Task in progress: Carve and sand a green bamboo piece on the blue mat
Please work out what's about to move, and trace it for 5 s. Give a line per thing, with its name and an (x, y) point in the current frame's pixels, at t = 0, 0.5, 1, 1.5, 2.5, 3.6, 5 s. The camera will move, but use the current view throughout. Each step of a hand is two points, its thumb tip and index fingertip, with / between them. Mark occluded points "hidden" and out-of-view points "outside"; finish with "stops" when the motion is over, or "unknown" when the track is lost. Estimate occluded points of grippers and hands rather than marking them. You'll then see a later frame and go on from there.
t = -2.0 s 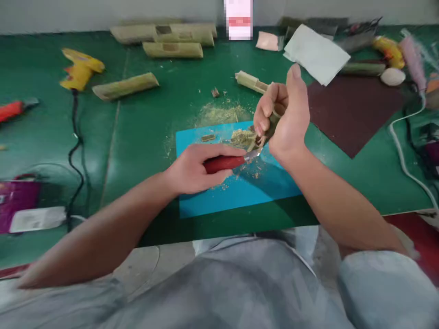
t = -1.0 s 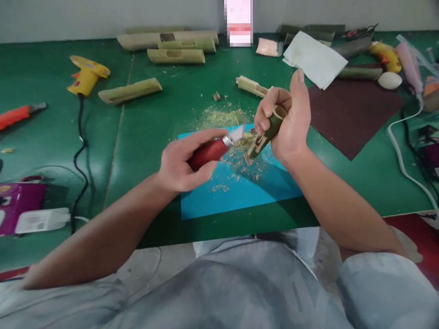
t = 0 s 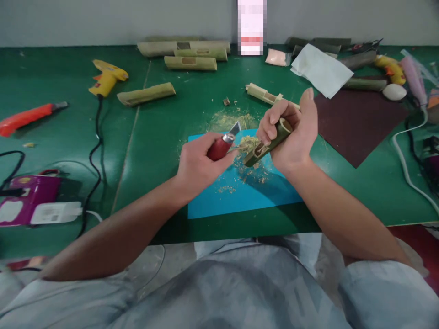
red-handled carving knife: (223, 144) (242, 160) (240, 167) (237, 156) (235, 162) (222, 153) (235, 160)
green bamboo tube with carved slot: (268, 143) (279, 140) (280, 139) (277, 137) (270, 137) (268, 140) (268, 141)
left hand: (236, 152)/(231, 146) (242, 168)/(252, 154) (245, 170)/(255, 161) (239, 159)/(240, 148) (242, 164)/(253, 155) (231, 151)/(232, 143) (238, 171)/(246, 155)
right hand: (323, 80)/(280, 124) (351, 62)/(289, 120) (340, 71)/(287, 121) (332, 72)/(276, 123) (299, 82)/(259, 123) (304, 79)/(259, 125) (293, 75)/(261, 136)

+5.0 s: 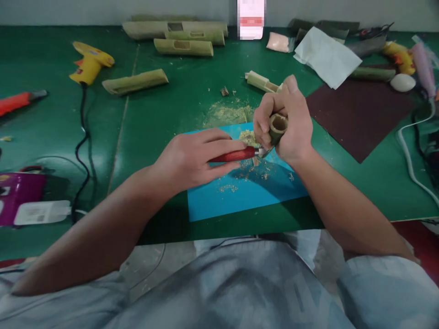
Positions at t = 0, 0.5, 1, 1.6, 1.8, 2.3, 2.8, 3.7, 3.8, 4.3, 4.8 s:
red-handled carving knife: (235, 155) (240, 151) (245, 153) (242, 162) (244, 160) (245, 157) (252, 151) (245, 151) (241, 151) (242, 147) (243, 141)
green bamboo tube with carved slot: (274, 134) (276, 130) (274, 134) (270, 133) (270, 132) (269, 134) (267, 136) (269, 135) (268, 135) (267, 137) (266, 139)
left hand: (239, 167)/(248, 150) (232, 161)/(248, 150) (242, 171)/(258, 158) (245, 164)/(255, 152) (242, 165)/(257, 148) (249, 161)/(261, 146) (253, 158)/(260, 147) (248, 154)/(260, 142) (247, 156)/(258, 143) (248, 150)/(258, 139) (246, 151)/(259, 142)
right hand: (308, 54)/(266, 129) (312, 57)/(278, 119) (280, 102)/(277, 116) (268, 100)/(273, 112) (274, 101)/(270, 111) (274, 101)/(269, 113) (257, 96)/(270, 115) (269, 100)/(274, 116) (265, 102)/(273, 117) (265, 90)/(279, 118) (267, 98)/(279, 119)

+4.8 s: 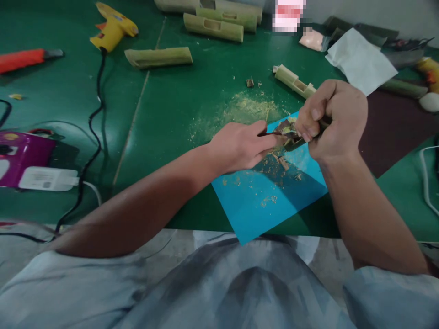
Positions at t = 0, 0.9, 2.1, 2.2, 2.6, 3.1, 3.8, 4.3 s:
red-handled carving knife: (266, 136) (268, 149) stops
left hand: (268, 148)/(282, 140) (273, 155)/(286, 145) (275, 155)/(286, 144) (275, 155)/(286, 144) (276, 152)/(288, 141) (273, 154)/(285, 144) (274, 152)/(287, 143) (272, 150)/(282, 138)

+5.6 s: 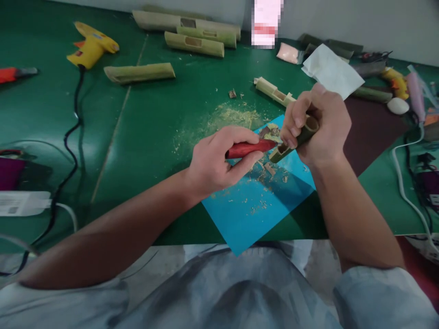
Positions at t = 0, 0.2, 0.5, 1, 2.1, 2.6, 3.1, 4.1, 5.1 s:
red-handled carving knife: (251, 148) (254, 152) (254, 146) (267, 142) (255, 127) (252, 127) (259, 139) (260, 155) (260, 158)
green bamboo tube with carved slot: (294, 140) (294, 140) (293, 142) (295, 142) (295, 141) (297, 141) (304, 143) stops
left hand: (259, 154)/(259, 145) (262, 157)/(263, 149) (264, 147)/(264, 139) (281, 144)/(274, 137) (279, 121)/(261, 129) (271, 121)/(258, 125) (272, 147)/(266, 135) (267, 164)/(273, 155) (267, 165)/(270, 159)
right hand: (320, 74)/(301, 122) (329, 59)/(298, 131) (316, 65)/(293, 130) (317, 64)/(291, 133) (316, 67)/(291, 134) (312, 78)/(295, 136) (315, 84)/(298, 141) (329, 73)/(302, 143) (326, 82)/(297, 142)

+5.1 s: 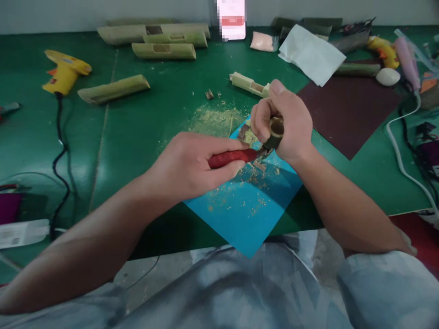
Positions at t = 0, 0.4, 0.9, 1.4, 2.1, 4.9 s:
red-handled carving knife: (235, 157) (241, 165) (235, 165) (176, 189) (193, 182) hidden
green bamboo tube with carved slot: (272, 137) (272, 138) (272, 137) (276, 141) (298, 135) (284, 146)
blue mat: (246, 184) (246, 184) (246, 184) (246, 184) (245, 182) (243, 162)
left hand: (242, 163)/(248, 156) (244, 174)/(255, 159) (238, 174)/(246, 160) (189, 199)/(170, 170) (200, 196)/(194, 177) unknown
right hand: (276, 66)/(266, 136) (280, 63)/(266, 134) (282, 71)/(266, 135) (273, 88)/(269, 130) (421, 37)/(303, 121) (311, 48)/(284, 109)

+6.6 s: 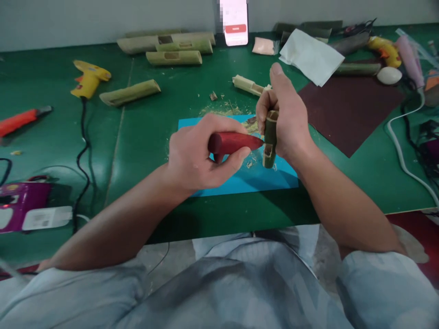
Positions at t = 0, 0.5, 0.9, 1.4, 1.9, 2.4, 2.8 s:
red-handled carving knife: (235, 143) (236, 144) (236, 140) (234, 156) (232, 142) (233, 154) (231, 141)
left hand: (247, 151)/(244, 132) (248, 149)/(243, 133) (249, 144)/(243, 133) (246, 158)/(246, 142) (246, 145)/(241, 136) (245, 157)/(243, 140) (245, 141)/(239, 131)
right hand: (274, 48)/(266, 119) (275, 52)/(264, 121) (265, 46)/(265, 121) (270, 48)/(266, 121) (253, 53)/(257, 125) (272, 47)/(264, 125) (257, 50)/(258, 121)

